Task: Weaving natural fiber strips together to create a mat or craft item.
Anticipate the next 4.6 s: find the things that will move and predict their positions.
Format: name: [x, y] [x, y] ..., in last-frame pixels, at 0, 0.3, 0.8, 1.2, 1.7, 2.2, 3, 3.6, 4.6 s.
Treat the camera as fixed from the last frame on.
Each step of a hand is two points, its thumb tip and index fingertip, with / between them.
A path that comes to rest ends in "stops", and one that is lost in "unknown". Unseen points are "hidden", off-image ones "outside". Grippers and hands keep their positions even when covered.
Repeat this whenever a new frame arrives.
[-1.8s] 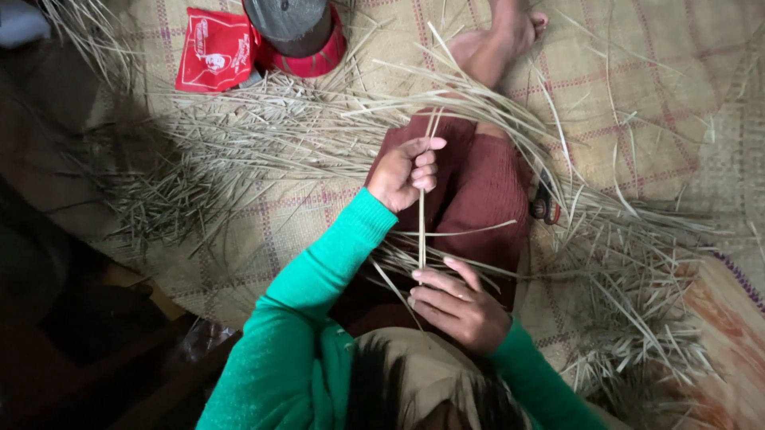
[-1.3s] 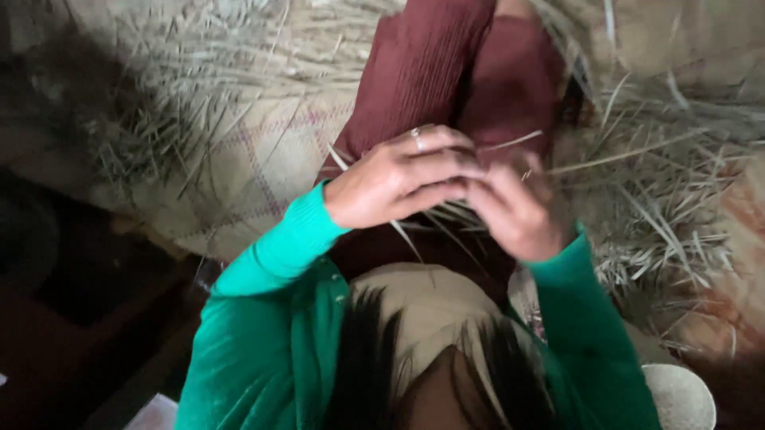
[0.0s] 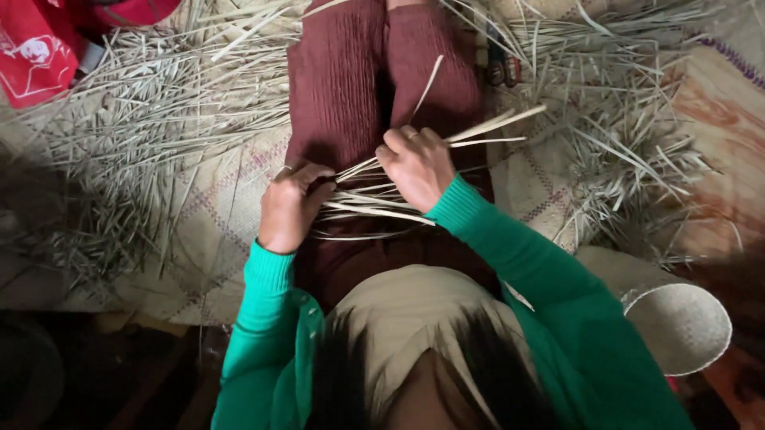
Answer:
folded pale fiber strip: [445, 142] [430, 154] [412, 151] [391, 163] [385, 149] [379, 152] hidden hidden hidden
small bundle of folded fiber strips: [377, 205] [377, 205] [377, 205] [377, 205] [377, 205] [377, 205] [351, 213] [374, 232] [374, 232]
left hand: [331, 189]/[333, 175] [325, 180]/[326, 173] [322, 180]/[328, 174] [306, 176]/[308, 171] [287, 166]/[291, 158] [260, 150]/[278, 146] [344, 204]/[349, 187] [383, 200]/[373, 150] [358, 30]/[391, 52]
right hand: [385, 151]/[385, 155] [385, 165]/[386, 164] [358, 166]/[371, 168] [394, 174]/[394, 155] [352, 183]/[336, 166] [373, 193]/[364, 189] [386, 233]/[365, 182] [406, 29]/[401, 13] [373, 18]/[365, 16]

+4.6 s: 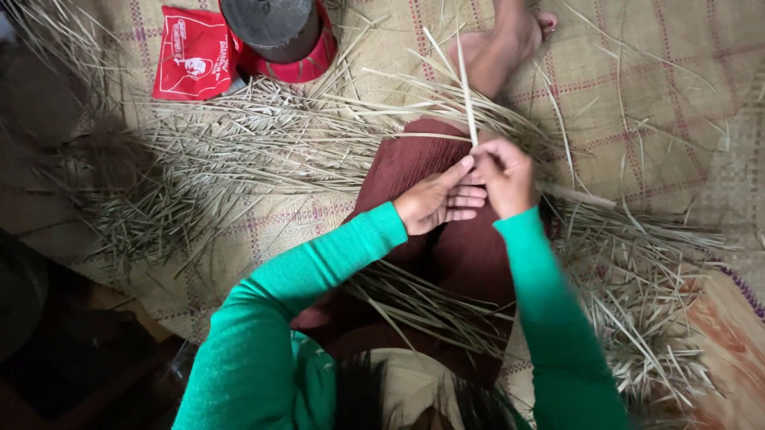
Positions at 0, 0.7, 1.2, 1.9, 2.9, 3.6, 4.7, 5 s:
folded pale fiber strip: [471, 125] [427, 166] [424, 192] [495, 232] [448, 290] hidden hidden hidden
folded pale fiber strip: hidden hidden hidden hidden hidden [449, 139] [491, 205] [455, 147]
left hand: [470, 161]/[481, 181] [423, 134]/[435, 148] [421, 138]/[434, 148] [445, 245]/[448, 262] [378, 275]/[388, 272] [429, 213]/[438, 212] [460, 240]/[463, 201] [446, 215]/[456, 222]
right hand: [480, 157]/[475, 153] [421, 260]/[428, 265] [421, 284]/[426, 290] [534, 217]/[518, 206] [586, 267]/[593, 256] [472, 152]/[474, 149] [455, 237]/[455, 245] [454, 237]/[458, 226]

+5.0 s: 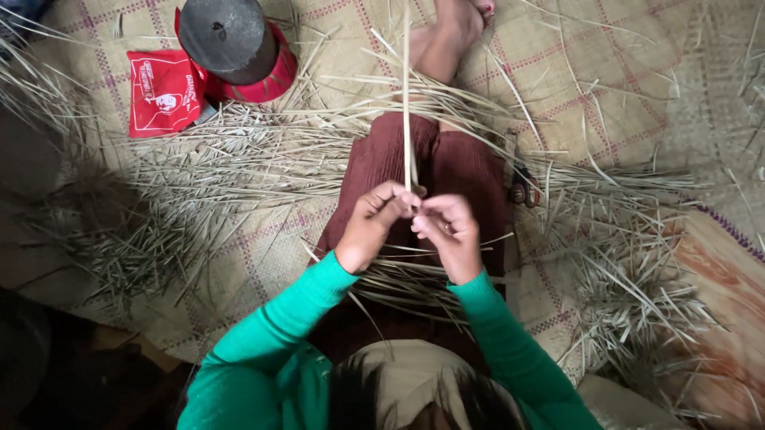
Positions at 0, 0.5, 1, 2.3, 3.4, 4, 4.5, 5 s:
folded pale fiber strip: [408, 131] [467, 173] [464, 203] [466, 244] hidden hidden hidden hidden
long pale fiber strip: hidden hidden hidden hidden [444, 131] [445, 159] [479, 155] [501, 173]
left hand: [409, 197]/[419, 202] [408, 229]/[414, 240] [396, 234]/[396, 243] [437, 274]/[437, 237] [426, 189]/[449, 196] [418, 183]/[424, 193] [421, 240]/[414, 252] [422, 228]/[426, 222]
right hand: [423, 218]/[425, 207] [466, 187]/[445, 187] [501, 179]/[465, 167] [568, 202]/[570, 214] [448, 141]/[444, 142] [442, 194]/[424, 181] [442, 187]/[434, 176] [454, 174]/[446, 163]

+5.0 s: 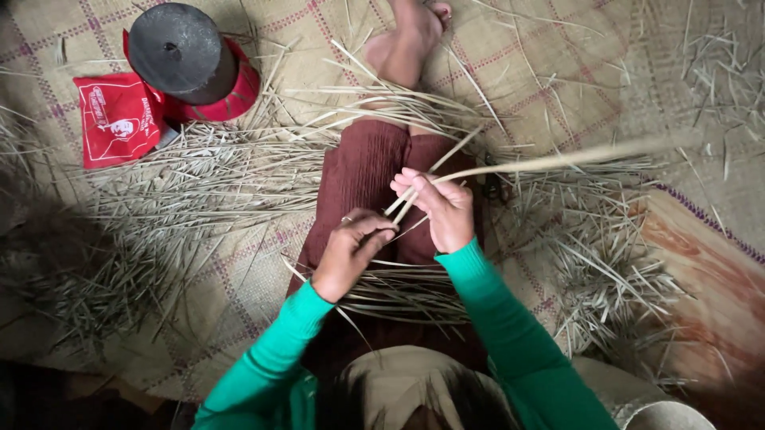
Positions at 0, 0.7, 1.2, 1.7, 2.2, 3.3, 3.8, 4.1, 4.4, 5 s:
long pale fiber strip: [460, 174] [452, 165] [435, 173] [439, 178] [429, 192] [416, 204] hidden hidden hidden hidden
small bundle of folded fiber strips: [400, 293] [400, 293] [400, 293] [400, 293] [400, 293] [400, 293] [385, 285] stops
left hand: [390, 236]/[394, 230] [339, 225]/[335, 230] [323, 222]/[321, 220] [332, 226]/[332, 222] [326, 226]/[325, 223] [338, 234]/[346, 225] [366, 248]/[374, 238] [391, 275]/[388, 260] [392, 276]/[386, 258] [383, 215]/[391, 207]
right hand: [416, 179]/[408, 170] [456, 157]/[453, 144] [458, 161]/[455, 149] [470, 164]/[466, 153] [473, 173]/[478, 162] [404, 218]/[399, 194] [407, 263]/[403, 259] [410, 142]/[412, 136] [396, 127]/[404, 126] [388, 206]/[384, 209]

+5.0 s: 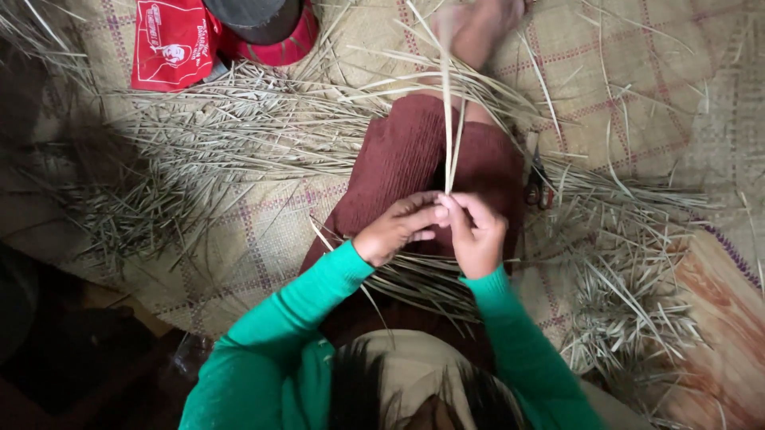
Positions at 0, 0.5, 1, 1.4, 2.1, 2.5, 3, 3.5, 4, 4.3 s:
folded pale fiber strip: [449, 131] [436, 132] [501, 190] [485, 205] [483, 215] [481, 239] [448, 269] [442, 255] hidden hidden
left hand: [439, 208]/[443, 198] [423, 197]/[441, 206] [410, 231]/[425, 227] [403, 241]/[414, 225] [398, 238]/[397, 222] [406, 249]/[406, 242] [380, 258]/[385, 255] [367, 272]/[366, 266] [361, 268]/[365, 249] [394, 227]/[399, 221]
right hand: [447, 199]/[442, 201] [440, 226]/[430, 229] [492, 186]/[479, 182] [518, 182]/[504, 180] [532, 200]/[520, 192] [533, 231]/[524, 224] [515, 280]/[511, 276] [550, 239]/[552, 236] [489, 121]/[493, 119] [487, 118]/[483, 116]

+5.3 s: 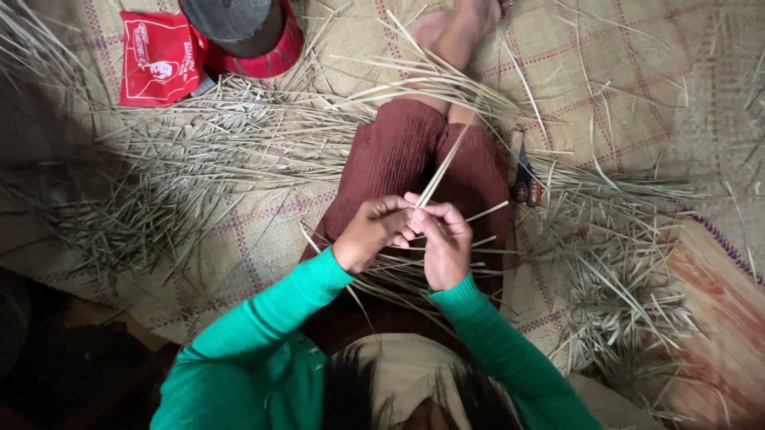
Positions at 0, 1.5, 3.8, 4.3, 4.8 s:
folded pale fiber strip: [438, 177] [469, 181] [451, 224] [371, 221] [371, 221]
left hand: [411, 213]/[419, 212] [371, 209]/[368, 207] unknown
right hand: [417, 212]/[420, 210] [479, 177]/[484, 176] [472, 257]/[481, 245] [459, 141]/[457, 136] [447, 115]/[448, 109]

